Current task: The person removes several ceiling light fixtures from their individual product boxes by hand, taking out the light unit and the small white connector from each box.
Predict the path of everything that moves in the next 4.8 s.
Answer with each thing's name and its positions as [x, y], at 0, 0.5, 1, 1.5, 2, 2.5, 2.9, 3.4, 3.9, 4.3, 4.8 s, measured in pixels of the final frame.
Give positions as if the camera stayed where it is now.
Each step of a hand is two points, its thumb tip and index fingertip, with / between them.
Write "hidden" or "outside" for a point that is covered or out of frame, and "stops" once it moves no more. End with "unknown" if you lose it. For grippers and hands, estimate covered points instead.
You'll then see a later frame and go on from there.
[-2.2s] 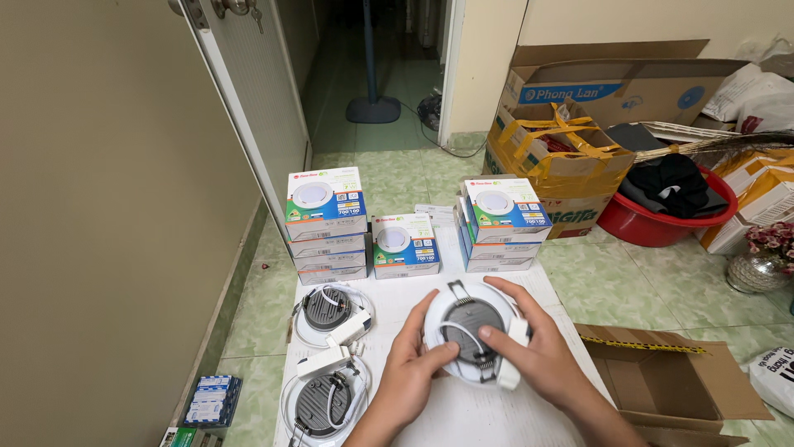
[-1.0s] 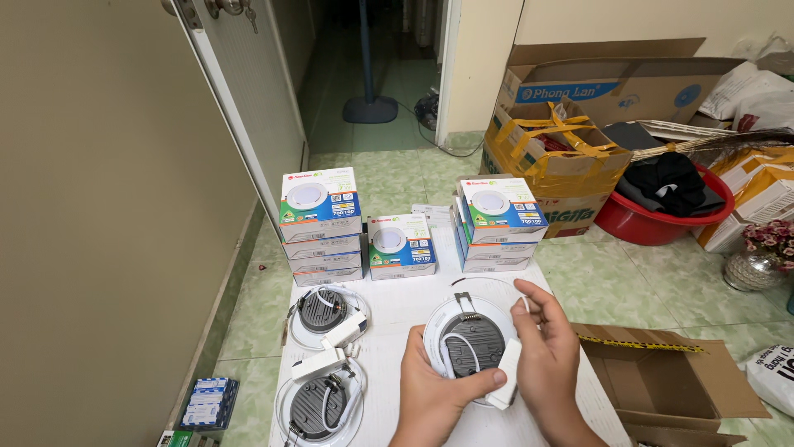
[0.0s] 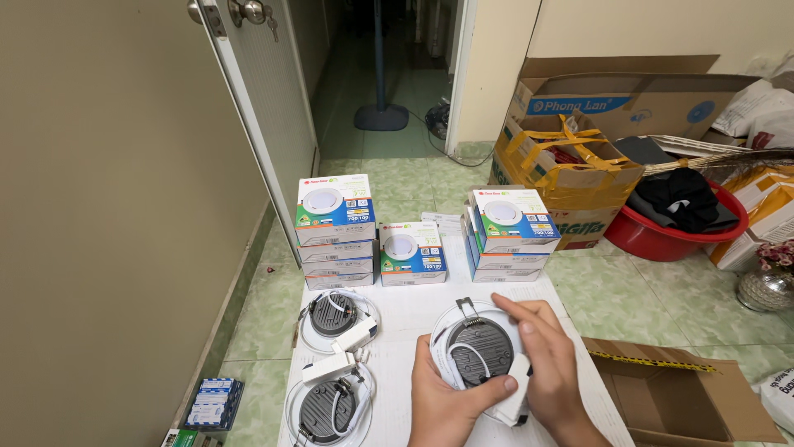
round white ceiling light with cable and driver: [479, 351] [462, 343] [456, 326] [471, 329] [473, 333] [484, 333] [485, 334] [481, 337] [495, 339] [490, 336] [483, 342]
left hand: [514, 380]/[464, 336] [497, 361]/[449, 336] [456, 336]/[439, 313] [462, 356]/[454, 314] [451, 336]/[455, 318] [458, 335]/[451, 313] [454, 327]/[452, 334] [455, 328]/[442, 348] [470, 348]/[450, 339] [459, 336]/[448, 329] [452, 333]/[439, 317]
right hand: [528, 323]/[495, 298] [517, 329]/[521, 303] [504, 326]/[494, 294] [519, 329]/[499, 291] [501, 334]/[496, 293] [503, 343]/[507, 298] [506, 343]/[512, 305] [508, 337]/[502, 304] [532, 339]/[518, 307] [520, 340]/[517, 306] [509, 341]/[502, 308]

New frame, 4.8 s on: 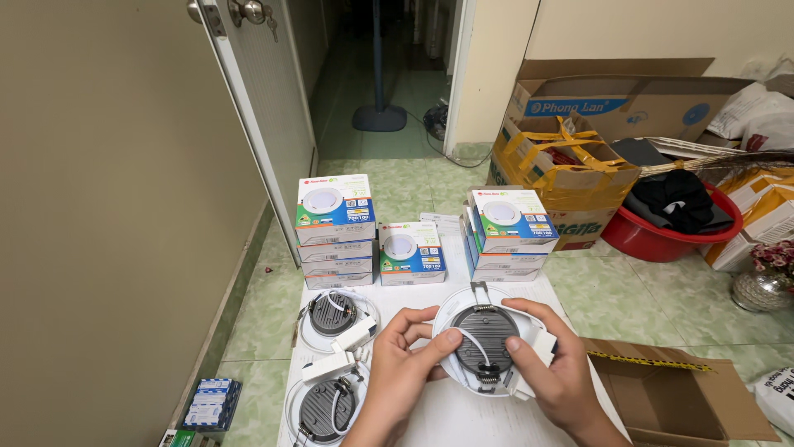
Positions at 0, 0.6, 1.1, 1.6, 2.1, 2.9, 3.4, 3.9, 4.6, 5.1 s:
round white ceiling light with cable and driver: [485, 340] [521, 313] [661, 273] [663, 273] [575, 287] [519, 307] [499, 337] [495, 342] [503, 357] [507, 347]
white and blue light product box: [514, 220] [514, 220] [512, 218] [493, 218] [512, 358] [496, 389] [497, 403] [497, 404] [499, 405] [502, 388]
left hand: [455, 332]/[441, 316] [424, 291]/[427, 292] [508, 194]/[446, 204] [482, 205]/[472, 215] [489, 365]/[493, 303] [478, 389]/[451, 348] [492, 377]/[481, 342] [481, 371]/[461, 345] [486, 389]/[466, 348] [475, 358]/[469, 339]
right hand: [511, 339]/[504, 306] [544, 309]/[537, 278] [701, 270]/[697, 245] [706, 268]/[696, 248] [615, 273]/[592, 255] [554, 298]/[540, 271] [528, 344]/[518, 309] [516, 373]/[520, 317] [540, 397]/[524, 337] [540, 388]/[531, 335]

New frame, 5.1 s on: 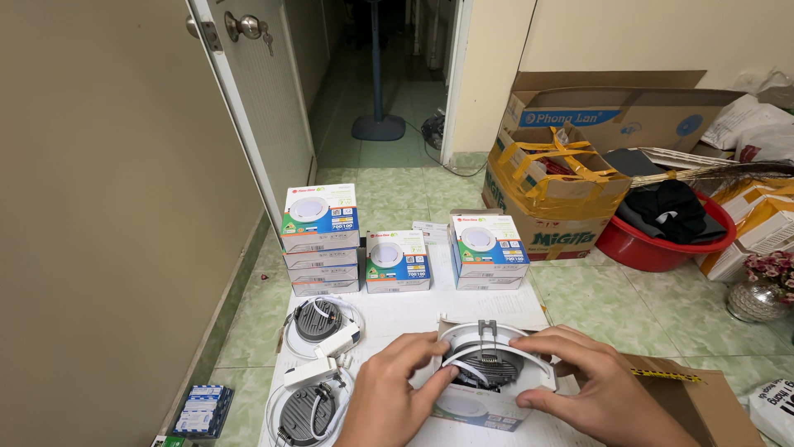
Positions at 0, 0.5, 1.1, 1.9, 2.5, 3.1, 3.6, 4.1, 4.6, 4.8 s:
round white ceiling light with cable and driver: [485, 359] [487, 359] [486, 359] [484, 367] [482, 373] [476, 380] [517, 429] [420, 350] [422, 334] [437, 324]
white and blue light product box: [481, 400] [481, 401] [482, 401] [484, 402] [483, 405] [481, 400] [515, 417] [422, 345] [427, 342] [441, 333]
small white wire connector: [443, 319] [443, 319] [443, 319] [443, 319] [443, 319] [443, 319] [443, 319] [463, 312] [484, 305] [521, 291]
left hand: [452, 370]/[447, 351] [452, 370]/[423, 376] [453, 368]/[455, 362] [445, 380]/[445, 360] [438, 381]/[443, 358] [468, 417]/[459, 358] [473, 426]/[475, 413] [404, 380]/[388, 355] [422, 370]/[407, 325] [437, 358]/[421, 311]
right hand: [517, 400]/[509, 347] [522, 399]/[514, 352] [522, 400]/[514, 351] [528, 408]/[516, 348] [521, 398]/[514, 352] [513, 409]/[500, 358] [569, 337]/[554, 330] [453, 349]/[444, 312] [481, 316]/[478, 301] [517, 297]/[517, 284]

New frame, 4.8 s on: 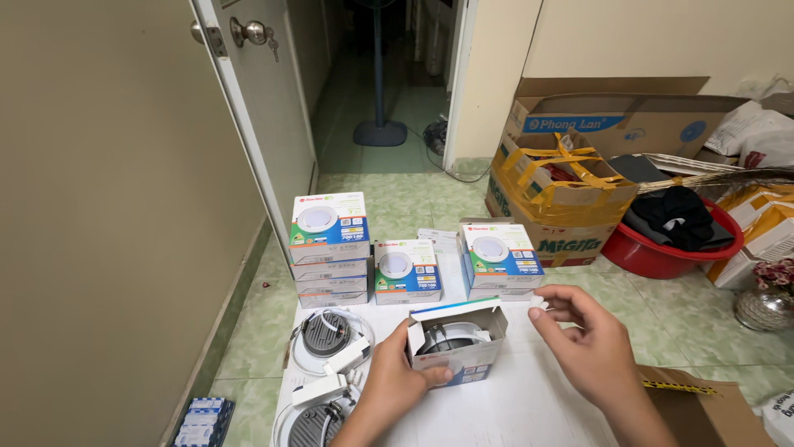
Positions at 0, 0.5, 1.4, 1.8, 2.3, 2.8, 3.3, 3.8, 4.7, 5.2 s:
white and blue light product box: [457, 349] [481, 359] [487, 352] stops
small white wire connector: [538, 304] [498, 335] [492, 334] [486, 326] [498, 332] [492, 329] stops
left hand: [453, 375]/[434, 325] [436, 362]/[421, 309] [480, 350]/[484, 320] [481, 342]/[482, 309] [485, 339]/[488, 320] [485, 344]/[482, 321] [476, 338]/[477, 318] [481, 340]/[480, 324] [479, 340]/[476, 327] [483, 346]/[478, 318]
right hand: [536, 312]/[536, 298] [493, 347]/[491, 325] [495, 359]/[491, 324] [496, 344]/[490, 318] [493, 347]/[491, 325] [494, 346]/[485, 326] [489, 353]/[486, 324] [492, 347]/[489, 332] [494, 345]/[486, 335] [494, 353]/[495, 325]

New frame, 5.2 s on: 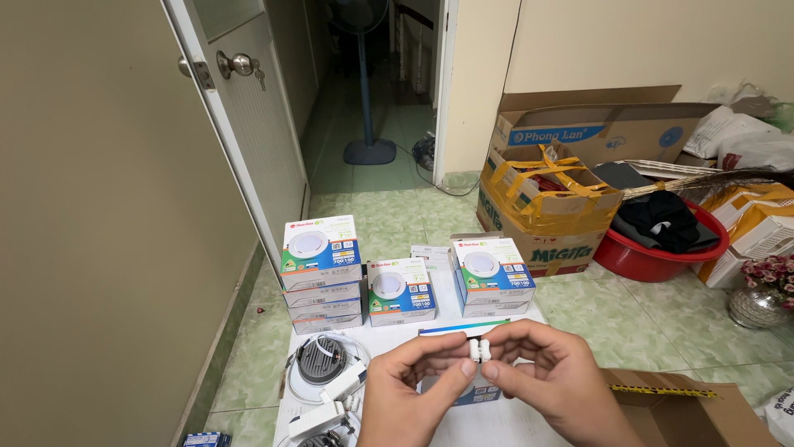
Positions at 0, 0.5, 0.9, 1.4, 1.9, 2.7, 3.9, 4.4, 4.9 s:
small white wire connector: [479, 350] [478, 353] [479, 353] [475, 359] [474, 357] [474, 357] [474, 362] [482, 348] [495, 369]
left hand: [474, 366]/[468, 338] [476, 366]/[470, 341] [472, 363]/[474, 341] [473, 361]/[472, 342] [469, 358]/[473, 346] [468, 358]/[472, 342] [468, 365]/[470, 345] [447, 351]/[447, 357] [431, 371]/[449, 344]
right hand: [487, 372]/[486, 344] [480, 376]/[478, 343] [481, 374]/[484, 346] [477, 375]/[478, 348] [476, 373]/[476, 346] [475, 373]/[473, 345] [475, 377]/[473, 350] [483, 363]/[484, 340] [501, 384]/[496, 366]

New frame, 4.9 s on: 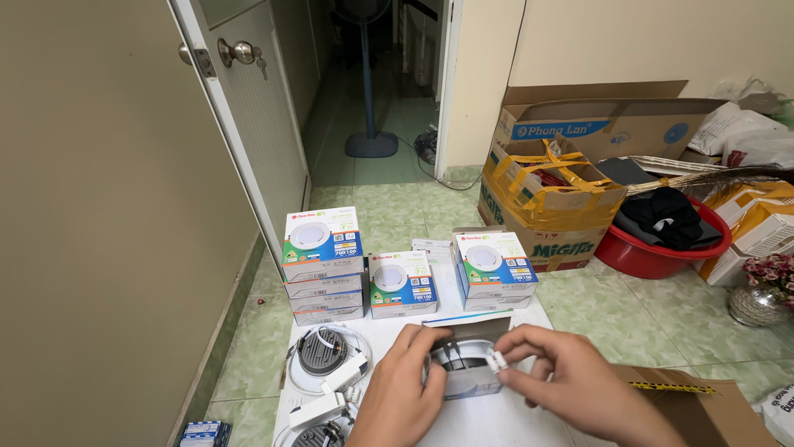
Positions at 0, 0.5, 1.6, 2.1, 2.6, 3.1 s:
small white wire connector: [496, 361] [512, 370] hidden hidden hidden hidden
left hand: [432, 363]/[451, 336] [437, 406]/[463, 357] [441, 362]/[419, 328] [444, 370]/[452, 354] [439, 372]/[439, 333] [447, 395]/[433, 363]
right hand: [502, 376]/[498, 358] [515, 386]/[513, 370] [506, 345]/[489, 325] [506, 361]/[484, 342] [503, 375]/[492, 317] [402, 324]/[387, 244]

